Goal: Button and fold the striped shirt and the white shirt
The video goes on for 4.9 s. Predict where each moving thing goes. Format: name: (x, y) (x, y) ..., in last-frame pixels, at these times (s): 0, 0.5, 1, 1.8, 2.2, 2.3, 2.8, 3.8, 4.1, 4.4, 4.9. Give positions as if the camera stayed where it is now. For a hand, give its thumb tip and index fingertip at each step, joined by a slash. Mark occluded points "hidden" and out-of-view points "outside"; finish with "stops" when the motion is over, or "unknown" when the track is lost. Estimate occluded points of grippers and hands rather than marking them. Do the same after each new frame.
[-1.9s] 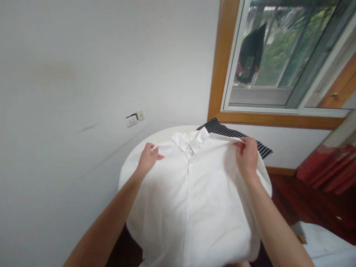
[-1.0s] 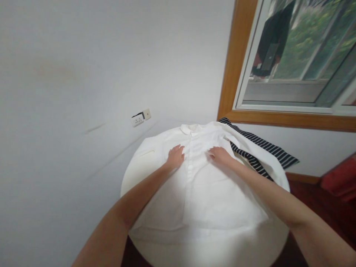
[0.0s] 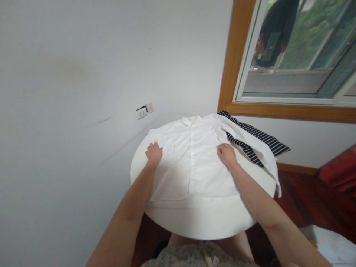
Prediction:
left hand: (162, 149)/(157, 147) (158, 149)/(155, 151) (159, 146)/(155, 150) (176, 145)/(178, 145) (187, 151)/(187, 145) (188, 151)/(187, 145) (188, 152)/(189, 147) (188, 152)/(190, 145) (191, 153)/(194, 148) stops
right hand: (220, 149)/(219, 147) (231, 148)/(234, 150) (228, 143)/(232, 146) (216, 139)/(215, 140) (193, 148)/(195, 147) (192, 149)/(195, 148) (194, 149)/(194, 149) (193, 147)/(194, 152) (194, 146)/(194, 151) (203, 146)/(207, 142) (220, 150)/(220, 146)

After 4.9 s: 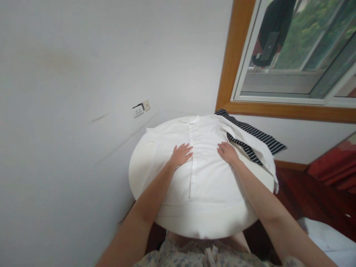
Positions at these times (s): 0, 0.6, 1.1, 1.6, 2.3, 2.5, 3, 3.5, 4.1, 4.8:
left hand: (192, 154)/(194, 148) (192, 154)/(194, 147) (190, 152)/(193, 148) (187, 152)/(191, 147) (165, 153)/(165, 148) (157, 159)/(153, 158) (150, 170)/(147, 170) (163, 172)/(163, 164) (179, 182)/(181, 171) (199, 203)/(207, 192)
right hand: (219, 149)/(219, 144) (194, 211)/(185, 187) (194, 201)/(188, 203) (205, 171)/(200, 166) (233, 167)/(233, 159) (239, 162)/(245, 161) (241, 161)/(244, 162) (245, 166)/(250, 170) (251, 174)/(256, 176) (208, 164)/(207, 154)

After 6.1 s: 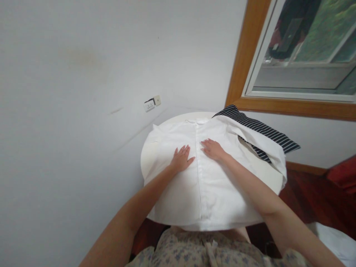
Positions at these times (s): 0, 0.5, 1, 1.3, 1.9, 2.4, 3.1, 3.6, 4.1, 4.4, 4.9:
white button-up shirt: (202, 163) (201, 164) (201, 164) (201, 164) (202, 165) (201, 167) (201, 170) (201, 170) (200, 171) (201, 171) (202, 174)
left hand: (194, 158)/(191, 148) (193, 147)/(190, 140) (198, 144)/(195, 139) unknown
right hand: (203, 149)/(202, 143) (199, 150)/(200, 143) (203, 165)/(200, 155) (214, 192)/(204, 176) (207, 159)/(202, 155) (200, 139)/(202, 135) (208, 138)/(211, 134) (214, 137)/(217, 134) (213, 138)/(216, 135) stops

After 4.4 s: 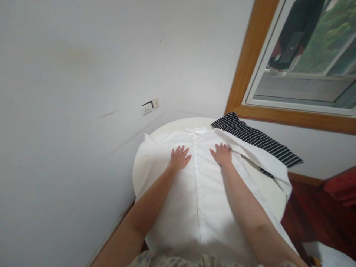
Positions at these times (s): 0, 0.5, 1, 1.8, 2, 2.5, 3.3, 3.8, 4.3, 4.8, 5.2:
left hand: (190, 156)/(189, 148) (173, 148)/(173, 144) (148, 137)/(143, 137) unknown

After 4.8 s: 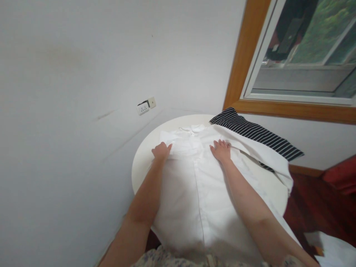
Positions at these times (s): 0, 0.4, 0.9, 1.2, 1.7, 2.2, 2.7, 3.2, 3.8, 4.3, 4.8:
right hand: (211, 146)/(215, 141) (212, 145)/(215, 142) (217, 134)/(212, 138) (217, 136)/(215, 143) (227, 144)/(227, 143) (225, 151)/(231, 146) (228, 154)/(230, 144) (212, 162)/(210, 154) (210, 163)/(209, 154) unknown

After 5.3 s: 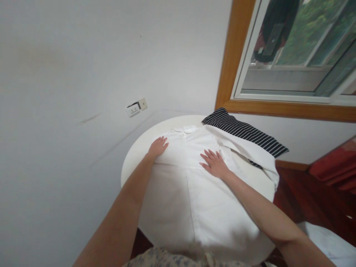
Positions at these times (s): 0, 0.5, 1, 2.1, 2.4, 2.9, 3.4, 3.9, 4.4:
left hand: (168, 144)/(167, 139) (173, 145)/(173, 137) (164, 151)/(159, 146) (153, 150)/(149, 153) stops
right hand: (202, 164)/(201, 155) (202, 164)/(202, 155) (202, 165)/(202, 156) (222, 155)/(225, 154) (240, 147)/(242, 143) (232, 140)/(233, 141) (208, 147)/(208, 146) (224, 158)/(228, 161) (182, 161)/(179, 162)

